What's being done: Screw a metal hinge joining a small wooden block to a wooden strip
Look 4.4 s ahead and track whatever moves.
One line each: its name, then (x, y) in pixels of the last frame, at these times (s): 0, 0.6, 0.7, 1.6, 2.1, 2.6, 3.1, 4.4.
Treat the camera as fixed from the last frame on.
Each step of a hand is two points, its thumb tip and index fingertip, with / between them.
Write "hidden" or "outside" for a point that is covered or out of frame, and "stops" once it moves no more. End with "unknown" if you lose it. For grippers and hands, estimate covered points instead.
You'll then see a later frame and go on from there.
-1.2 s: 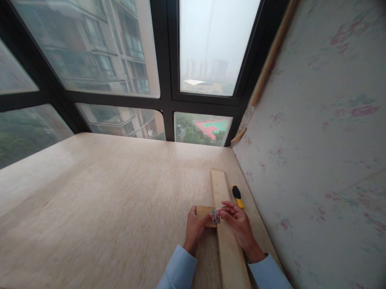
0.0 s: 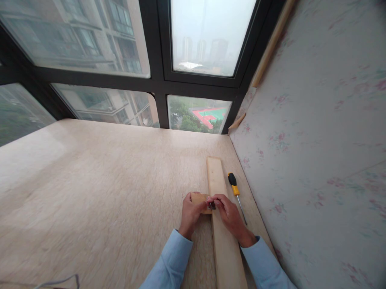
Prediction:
yellow and black screwdriver: (236, 190) (236, 190) (236, 190) (236, 190) (236, 190) (235, 187) (240, 188) (250, 205)
right hand: (215, 201)/(210, 200) (216, 202)/(212, 201) (215, 203)/(212, 203) (213, 207)/(207, 201) (210, 207)/(211, 208) (235, 191)/(234, 187) (239, 189)/(238, 190) (241, 200)/(237, 191)

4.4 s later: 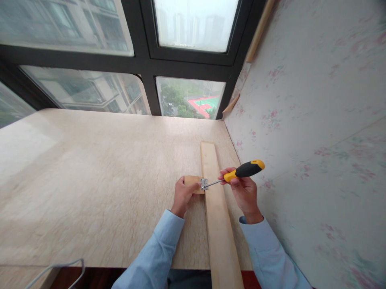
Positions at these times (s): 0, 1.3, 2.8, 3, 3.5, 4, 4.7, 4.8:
yellow and black screwdriver: (234, 175) (232, 172) (218, 168) (217, 169) (217, 172) (219, 172) stops
right hand: (231, 178)/(227, 170) (230, 173)/(227, 168) (216, 173)/(218, 159) (216, 173)/(218, 160) (215, 176)/(218, 159) (218, 176)/(221, 160) (211, 176)/(223, 159) (210, 176)/(225, 157)

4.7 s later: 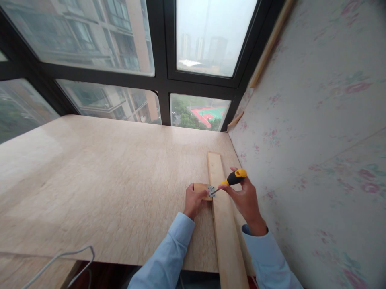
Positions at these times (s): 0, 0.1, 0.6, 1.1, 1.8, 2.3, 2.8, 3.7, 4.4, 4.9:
right hand: (221, 183)/(230, 169) (220, 183)/(233, 167) (223, 184)/(231, 171) (226, 184)/(230, 173) (225, 184)/(232, 172) (225, 183)/(231, 172) (225, 186)/(231, 177) (228, 187)/(233, 170) stops

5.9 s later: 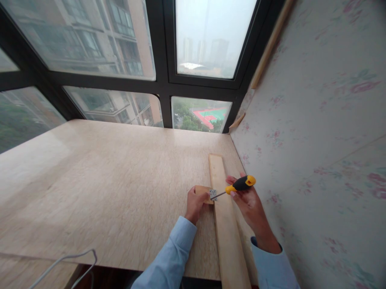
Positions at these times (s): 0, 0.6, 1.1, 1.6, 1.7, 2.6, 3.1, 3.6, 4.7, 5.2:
yellow and black screwdriver: (234, 187) (234, 187) (234, 186) (234, 185) (235, 184) (239, 182) (237, 183) (231, 181) (229, 181) (231, 177)
right hand: (232, 190)/(238, 174) (232, 191)/(238, 174) (232, 189)/(236, 177) (229, 186)/(237, 182) (229, 185)/(238, 180) (234, 183)/(242, 180) (233, 184)/(240, 179) (227, 184)/(233, 178) (226, 184)/(230, 168) (228, 179)/(234, 166)

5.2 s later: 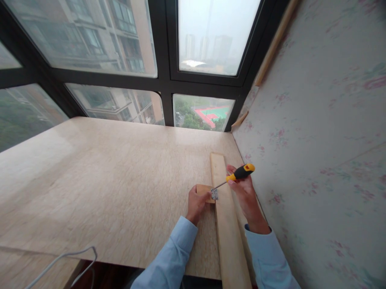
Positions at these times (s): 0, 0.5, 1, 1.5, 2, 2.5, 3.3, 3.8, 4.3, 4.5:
right hand: (230, 179)/(237, 165) (224, 178)/(229, 173) (230, 180)/(235, 168) (230, 179)/(236, 169) (224, 179)/(231, 169) (231, 178)/(231, 169) (225, 178)/(230, 173) (223, 178)/(230, 170) (223, 182)/(230, 171) (226, 182)/(233, 167)

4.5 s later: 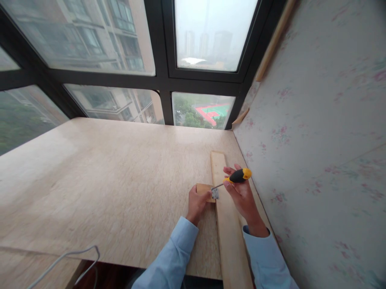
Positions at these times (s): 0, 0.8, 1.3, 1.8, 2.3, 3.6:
yellow and black screwdriver: (232, 179) (232, 175) (247, 175) (237, 183) (238, 183) (239, 179)
small wooden block: (205, 192) (205, 192) (206, 192) (207, 191) (209, 190) (225, 190)
left hand: (211, 192)/(207, 188) (211, 192)/(206, 187) (209, 190)/(207, 188) (205, 186)/(205, 186) (207, 188)/(208, 187) (224, 210)/(224, 196)
right hand: (226, 181)/(233, 165) (225, 176)/(232, 168) (245, 170)/(249, 167) (230, 175)/(234, 180) (232, 177)/(236, 184) (234, 180)/(233, 176)

